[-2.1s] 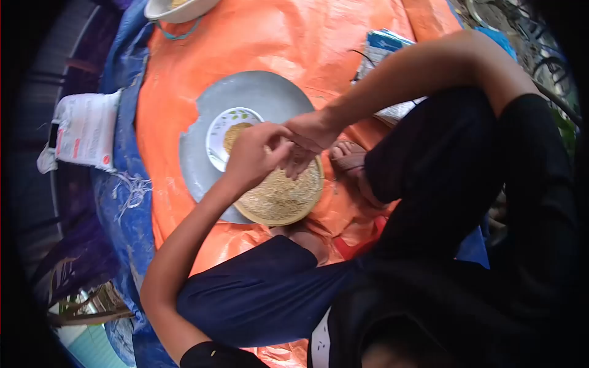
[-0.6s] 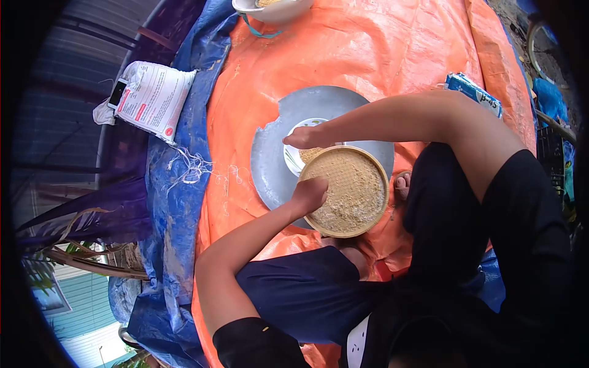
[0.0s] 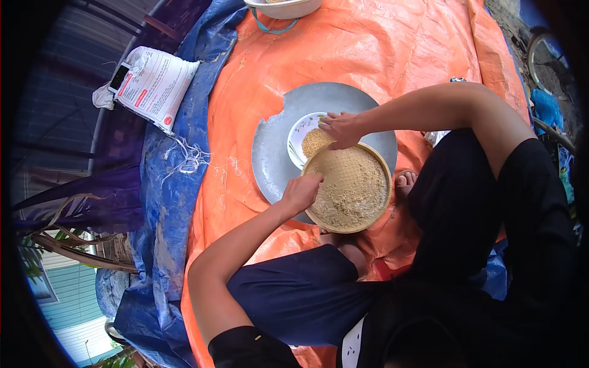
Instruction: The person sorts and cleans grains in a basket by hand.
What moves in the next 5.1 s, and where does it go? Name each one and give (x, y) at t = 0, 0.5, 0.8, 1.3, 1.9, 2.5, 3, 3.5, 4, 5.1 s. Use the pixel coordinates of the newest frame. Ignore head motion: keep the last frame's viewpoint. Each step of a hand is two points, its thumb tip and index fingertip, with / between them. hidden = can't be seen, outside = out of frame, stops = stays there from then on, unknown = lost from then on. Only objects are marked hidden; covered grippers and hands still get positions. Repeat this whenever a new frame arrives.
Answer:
round woven bamboo basket of grains: (347, 187) (346, 187) (348, 188) (350, 168) (349, 157) (337, 157) (354, 166) (367, 148) (340, 160) (349, 179)
left hand: (317, 189)/(320, 180) (268, 178)/(268, 172) (262, 182)/(261, 177) (264, 188)/(263, 183) (269, 184)/(268, 180) (271, 183)/(270, 180) (264, 179)/(263, 176) (268, 178)/(267, 174) (273, 182)/(273, 177) (281, 194)/(282, 188)
right hand: (329, 149)/(322, 126) (369, 154)/(375, 151) (373, 158)/(374, 157) (390, 135)/(387, 139) (389, 126)/(385, 135) (379, 125)/(377, 135) (390, 127)/(383, 137) (400, 116)/(391, 126) (376, 123)/(368, 128) (378, 147)/(376, 154)

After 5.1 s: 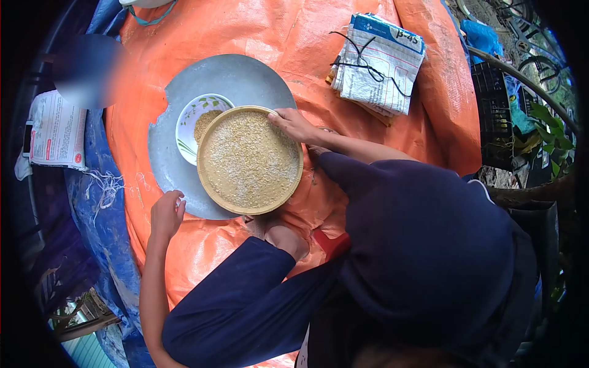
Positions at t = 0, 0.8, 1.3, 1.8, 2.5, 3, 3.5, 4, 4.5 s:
left hand: (183, 203)/(181, 196) (238, 163)/(234, 158) (255, 169)/(253, 170) (247, 166)/(245, 163) (238, 155)/(229, 149) (244, 175)/(244, 173) (258, 135)/(260, 128) (241, 160)/(239, 157) (238, 167)/(235, 161)
right hand: (269, 115)/(273, 123) (229, 23)/(236, 22) (231, 139)/(241, 139) (231, 119)/(244, 122) (242, 113)/(252, 134) (245, 123)/(258, 144) (247, 109)/(258, 143) (262, 136)/(262, 145) (265, 138)/(260, 144)

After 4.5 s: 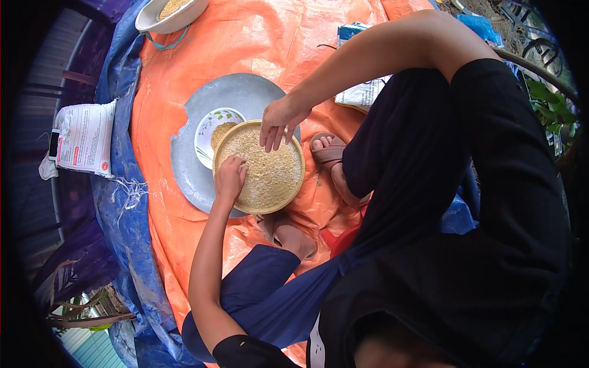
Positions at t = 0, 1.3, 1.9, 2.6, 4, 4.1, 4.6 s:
left hand: (246, 168)/(244, 163) (248, 130)/(248, 129) (242, 165)/(240, 162) (244, 163)/(241, 162) (247, 159)/(243, 150) (253, 165)/(249, 155) (250, 163)/(249, 159)
right hand: (263, 138)/(262, 146) (256, 124)/(265, 145) (261, 136)/(272, 150) (258, 138)/(274, 151) (260, 125)/(272, 143) stops

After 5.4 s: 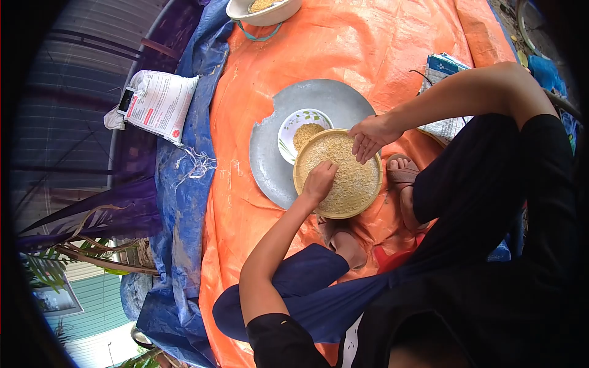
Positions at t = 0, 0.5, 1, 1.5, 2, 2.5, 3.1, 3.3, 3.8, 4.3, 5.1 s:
left hand: (332, 173)/(336, 168) (314, 161)/(317, 155) (307, 157)/(308, 155) (303, 168)/(299, 170) (296, 175)/(298, 174) (302, 181)/(297, 179) (294, 186)/(296, 184) (293, 190)/(297, 186) (296, 191)/(296, 185) (291, 188)/(296, 184) (293, 193)/(295, 185)
right hand: (349, 134)/(356, 155) (337, 128)/(345, 152) (345, 126)/(355, 151) (348, 125)/(359, 149) (348, 126)/(361, 149) (346, 127)/(359, 150) (345, 128)/(359, 150) stops

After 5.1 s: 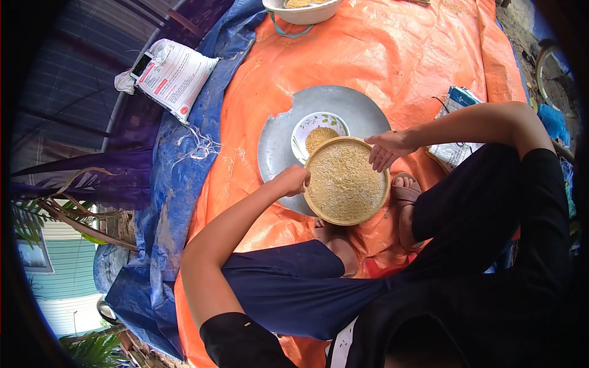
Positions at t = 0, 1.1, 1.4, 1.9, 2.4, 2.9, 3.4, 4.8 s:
left hand: (300, 191)/(304, 184) (312, 182)/(309, 178) (314, 185)/(310, 181) (315, 181)/(311, 177) stops

